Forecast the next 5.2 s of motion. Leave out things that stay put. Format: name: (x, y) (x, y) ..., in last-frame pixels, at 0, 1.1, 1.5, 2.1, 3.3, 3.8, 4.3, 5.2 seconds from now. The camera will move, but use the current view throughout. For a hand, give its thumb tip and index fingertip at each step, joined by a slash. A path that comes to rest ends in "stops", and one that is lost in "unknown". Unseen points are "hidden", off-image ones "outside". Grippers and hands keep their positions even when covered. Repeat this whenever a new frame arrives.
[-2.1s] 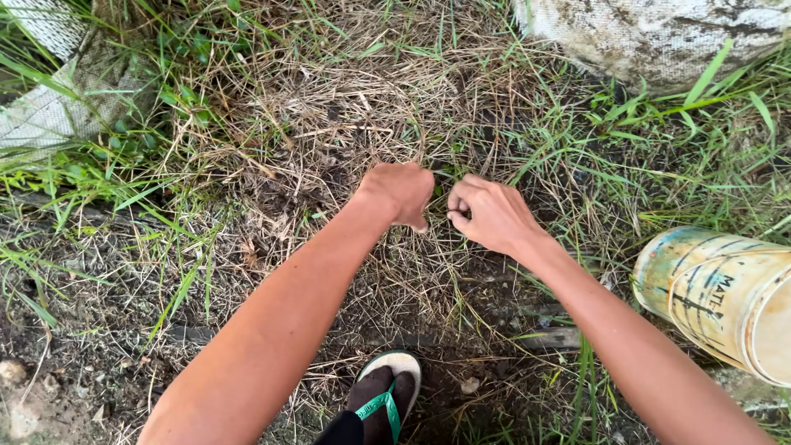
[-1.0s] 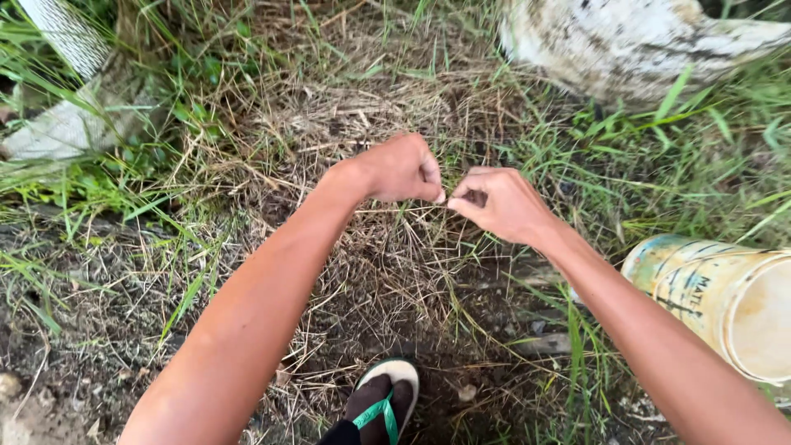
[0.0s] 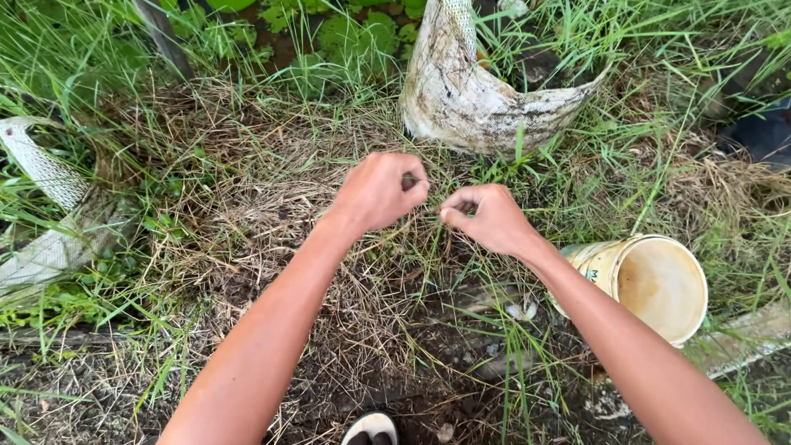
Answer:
thin wiry grass stem: (434, 205) (423, 194) (470, 188) (657, 249) (671, 291) (649, 272) stops
left hand: (411, 188)/(416, 195) (405, 190)/(406, 192) (454, 188)/(451, 184) (626, 244)/(627, 230) (647, 256)/(640, 257) (642, 256)/(636, 242) (558, 255)/(551, 247) (501, 323)/(491, 316)
right hand: (445, 216)/(442, 214) (450, 203)/(438, 198) (487, 201)/(485, 195) (679, 270)/(683, 266) (695, 314)/(686, 311) (658, 286)/(679, 294) (600, 265)/(602, 261) (525, 314)/(528, 327)

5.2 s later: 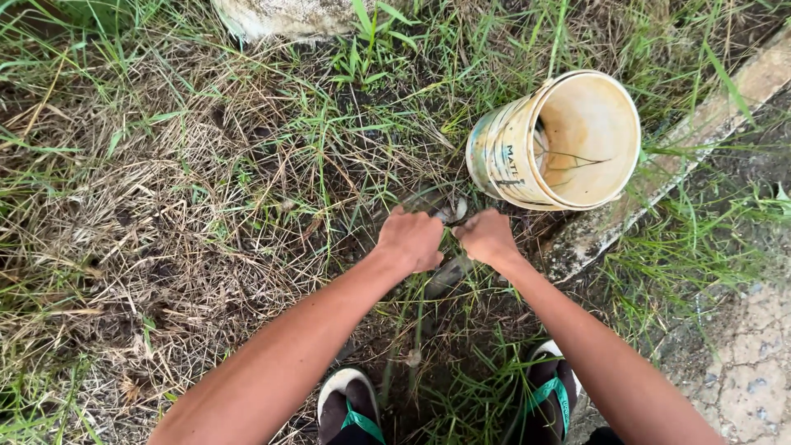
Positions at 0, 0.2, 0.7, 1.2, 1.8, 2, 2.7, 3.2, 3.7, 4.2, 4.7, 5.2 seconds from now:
green grass tuft: (447, 232) (452, 239) (449, 238) (450, 239) (448, 236) (447, 236) (445, 235) (446, 247) (453, 187) (487, 134) (583, 156) (538, 179)
left hand: (430, 259)/(417, 254) (429, 245)/(419, 247) (424, 236)/(423, 249) (432, 249)/(425, 258) (413, 247)/(404, 256) (415, 247)/(405, 255) (416, 244)/(409, 252) (403, 246)/(404, 256) (434, 183)/(444, 172) (455, 140)/(461, 127) (560, 146)/(559, 149) (566, 146)/(538, 132)
right hand: (457, 231)/(464, 244) (453, 223)/(462, 243) (451, 223)/(451, 240) (454, 232)/(451, 243) (462, 239)/(459, 238) (466, 233)/(470, 238) (462, 239)/(467, 241) (458, 253)/(460, 262) (459, 200)/(464, 192) (505, 163)/(517, 114) (641, 184)/(639, 175) (633, 189)/(656, 158)

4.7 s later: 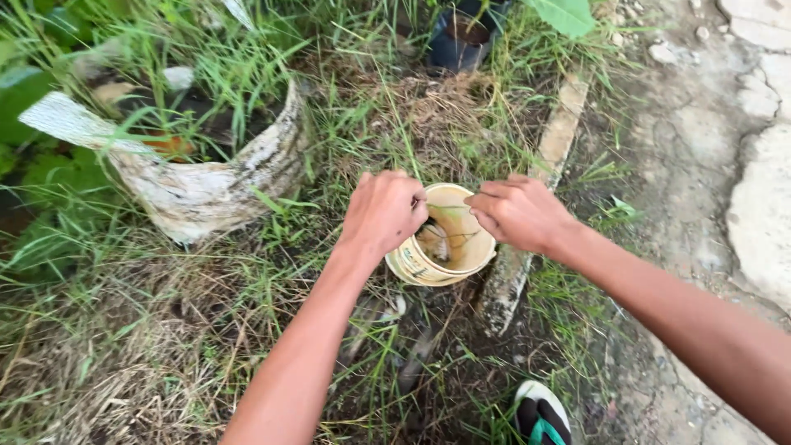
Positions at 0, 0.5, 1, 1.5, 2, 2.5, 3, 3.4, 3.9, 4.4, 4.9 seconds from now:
stained cream plastic bucket: (442, 235) (442, 235) (433, 219) (322, 247) (293, 272) stops
green grass tuft: (445, 206) (433, 232) (433, 232) hidden hidden hidden hidden hidden hidden hidden hidden
left hand: (415, 207)/(417, 209) (427, 205)/(409, 202) (395, 226)/(389, 219) (274, 266)/(259, 259) (281, 235)/(270, 238) (384, 211)/(377, 210) (383, 226)/(378, 222) (380, 228)/(372, 227) (368, 236)/(372, 231) (399, 241)/(400, 239) (411, 282)/(408, 282)
right hand: (477, 210)/(475, 205) (487, 214)/(492, 190) (486, 203)/(484, 189) (367, 224)/(361, 201) (359, 236)/(355, 210) (428, 231)/(437, 221) (429, 217)/(428, 205) (422, 240)/(429, 244) (425, 238)/(429, 238) (429, 238)/(430, 234) (424, 231)/(424, 238)

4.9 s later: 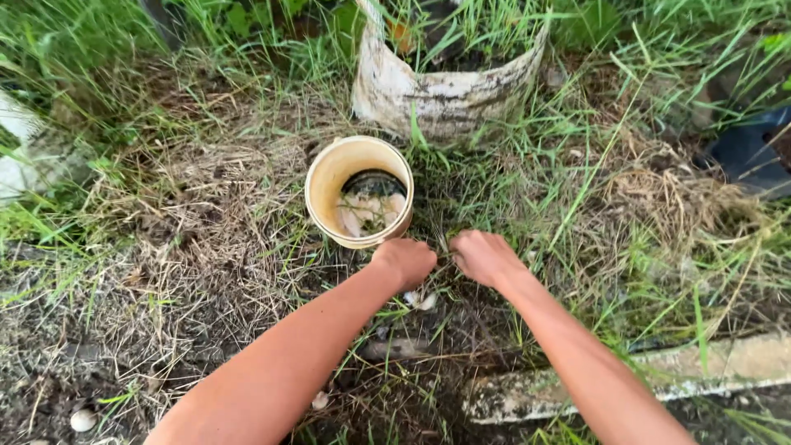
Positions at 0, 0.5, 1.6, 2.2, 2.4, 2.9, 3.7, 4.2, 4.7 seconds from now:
small weed sprig: hidden hidden (441, 220) (461, 200) (475, 183) (437, 155) (374, 174) hidden hidden
left hand: (414, 271)/(415, 270) (418, 256)/(426, 249) (408, 250)/(410, 252) (431, 242)/(424, 236) (444, 236)/(434, 231) (395, 175)/(393, 156) (348, 172)/(344, 166) (363, 173)/(349, 166) (441, 212)/(433, 219)
right hand: (470, 254)/(466, 259) (460, 248)/(457, 245) (446, 234)/(448, 230) (450, 201)/(453, 200) (463, 182)/(464, 183) (437, 153)/(434, 151) (385, 175)/(386, 170) (394, 178)/(399, 176) (463, 207)/(460, 201)

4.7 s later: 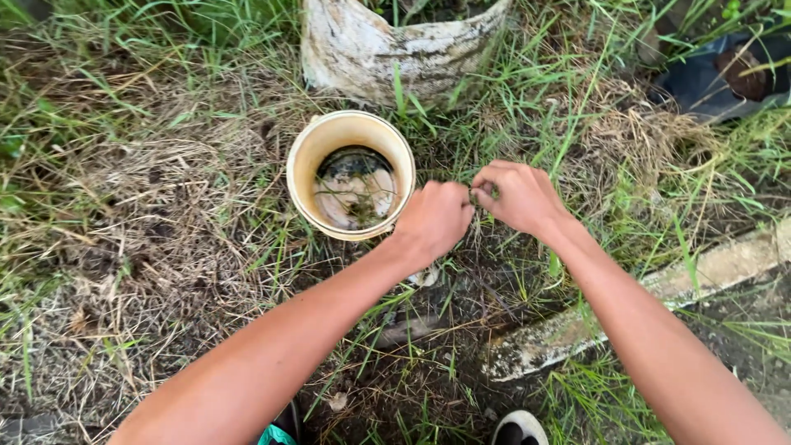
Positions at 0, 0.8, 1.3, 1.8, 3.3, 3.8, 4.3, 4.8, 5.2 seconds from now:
stained cream plastic bucket: (351, 174) (357, 178) (301, 111) (300, 120) stops
small leafy green weed: hidden hidden hidden hidden (438, 187) (437, 197) (444, 195) (448, 180) (416, 148)
left hand: (467, 206)/(457, 214) (427, 234)/(419, 229) (350, 175)/(357, 148) (333, 181)/(338, 160) (417, 208)/(411, 210) (415, 223)/(406, 218) (424, 218)/(413, 210) (439, 194)/(439, 172) (402, 160)/(401, 142)
right hand: (484, 196)/(479, 189) (411, 162)/(415, 152) (370, 105)/(376, 111) (360, 130)/(370, 132) (451, 204)/(453, 202) (455, 212)/(458, 203) (462, 199)/(467, 197) (463, 186)/(466, 181) (432, 156)/(437, 146)

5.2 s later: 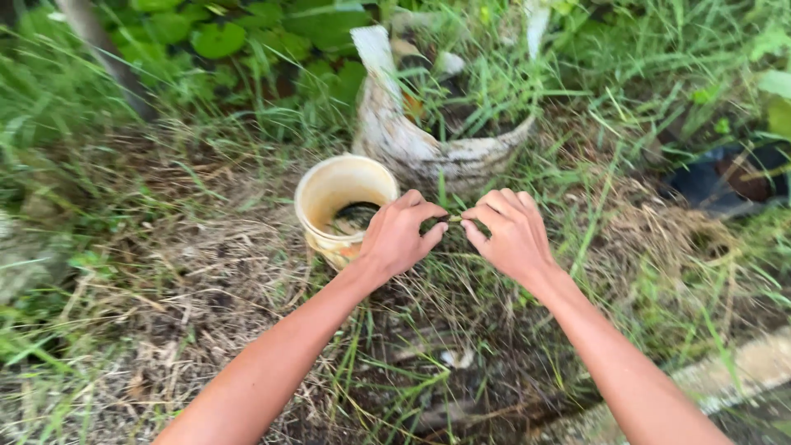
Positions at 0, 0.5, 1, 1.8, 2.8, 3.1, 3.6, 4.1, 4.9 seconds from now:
small leafy green weed: (454, 219) (364, 185) (354, 183) hidden hidden hidden hidden hidden hidden
left hand: (443, 228)/(442, 214) (352, 191)/(348, 182) (339, 184)/(337, 171) (389, 201)/(379, 202) (446, 280)/(438, 276) (447, 278)/(442, 275) (435, 279)/(426, 279) (434, 283)/(427, 282) (447, 275)/(443, 269)
right hand: (467, 226)/(471, 218) (379, 188)/(380, 180) (369, 182)/(366, 176) (414, 214)/(418, 213) (482, 285)/(483, 282) (473, 283)/(475, 283) (466, 277)/(469, 274) (469, 276)/(471, 271) (468, 263)/(466, 262)

